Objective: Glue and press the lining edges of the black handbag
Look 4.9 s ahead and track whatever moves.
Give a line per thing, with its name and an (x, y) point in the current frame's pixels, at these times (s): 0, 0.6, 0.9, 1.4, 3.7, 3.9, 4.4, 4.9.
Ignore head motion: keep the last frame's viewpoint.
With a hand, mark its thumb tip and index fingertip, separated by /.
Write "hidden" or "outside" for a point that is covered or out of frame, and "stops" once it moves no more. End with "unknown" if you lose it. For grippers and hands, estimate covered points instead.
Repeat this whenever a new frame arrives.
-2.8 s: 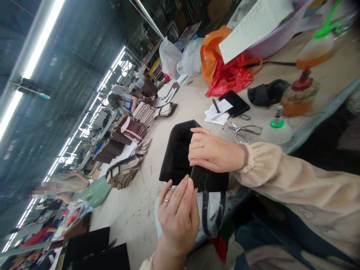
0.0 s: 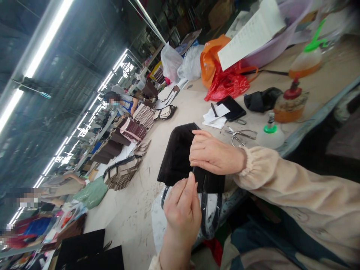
black handbag: (190, 164) (189, 165) (188, 165) (188, 164) (181, 161) (182, 162) (183, 164) (185, 167)
left hand: (194, 189)/(195, 174) (194, 195)/(195, 184) (188, 182)/(190, 178) (197, 180)/(195, 179) (202, 171)/(200, 181) unknown

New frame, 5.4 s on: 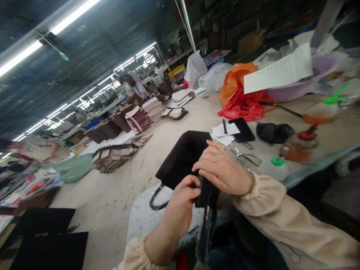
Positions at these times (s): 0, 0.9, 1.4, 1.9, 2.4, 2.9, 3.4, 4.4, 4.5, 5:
left hand: (200, 192)/(199, 189) (203, 188)/(199, 189) (202, 186)/(199, 190) (203, 187)/(199, 190) (204, 187)/(199, 190) (204, 185)/(200, 189) (192, 191)/(196, 189) (191, 183)/(194, 187) stops

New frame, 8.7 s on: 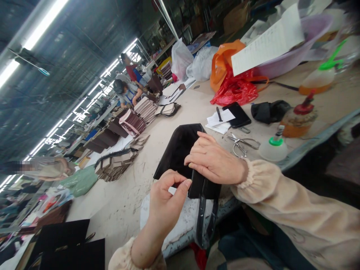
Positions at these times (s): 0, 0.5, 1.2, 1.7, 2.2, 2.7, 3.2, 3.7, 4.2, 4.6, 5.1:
left hand: (188, 180)/(188, 187) (182, 178)/(184, 183) (186, 184)/(189, 183) (179, 187)/(183, 194) (181, 195)/(187, 186) (189, 183)/(190, 178) (192, 180)/(191, 176) stops

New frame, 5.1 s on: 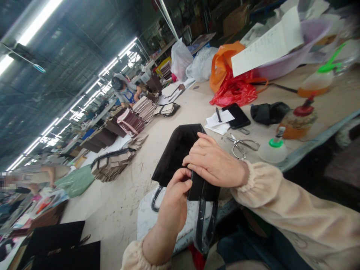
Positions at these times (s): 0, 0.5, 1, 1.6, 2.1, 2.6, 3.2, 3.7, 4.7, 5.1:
left hand: (192, 182)/(192, 178) (191, 185)/(192, 180) (186, 195)/(190, 182) (188, 197)/(188, 191) (191, 196)/(192, 191) (192, 201)/(193, 192) (192, 191)/(192, 189) (192, 201)/(194, 192) (193, 194)/(193, 192) (195, 195)/(194, 194)

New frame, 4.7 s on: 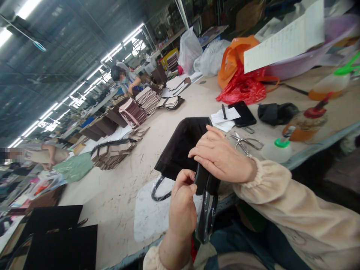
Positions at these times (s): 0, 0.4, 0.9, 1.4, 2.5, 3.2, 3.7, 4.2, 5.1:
black handbag: (191, 159) (191, 159) (192, 159) (191, 159) (196, 157) (194, 156) (196, 156) (196, 159) (199, 178)
left hand: (195, 185)/(196, 183) (198, 186)/(197, 185) (190, 190)/(192, 185) (187, 188)/(191, 186) (184, 188)/(190, 192) (185, 183)/(188, 187) (187, 183)/(192, 190) (202, 202)/(199, 192) (233, 202)/(230, 182)
right hand: (197, 158)/(191, 158) (198, 160)/(191, 159) (199, 158)/(192, 158) (197, 158)/(191, 158) (197, 159)/(192, 159) (195, 158)/(190, 158) (197, 158)/(191, 159) (206, 160)/(197, 160) (237, 197)/(231, 165)

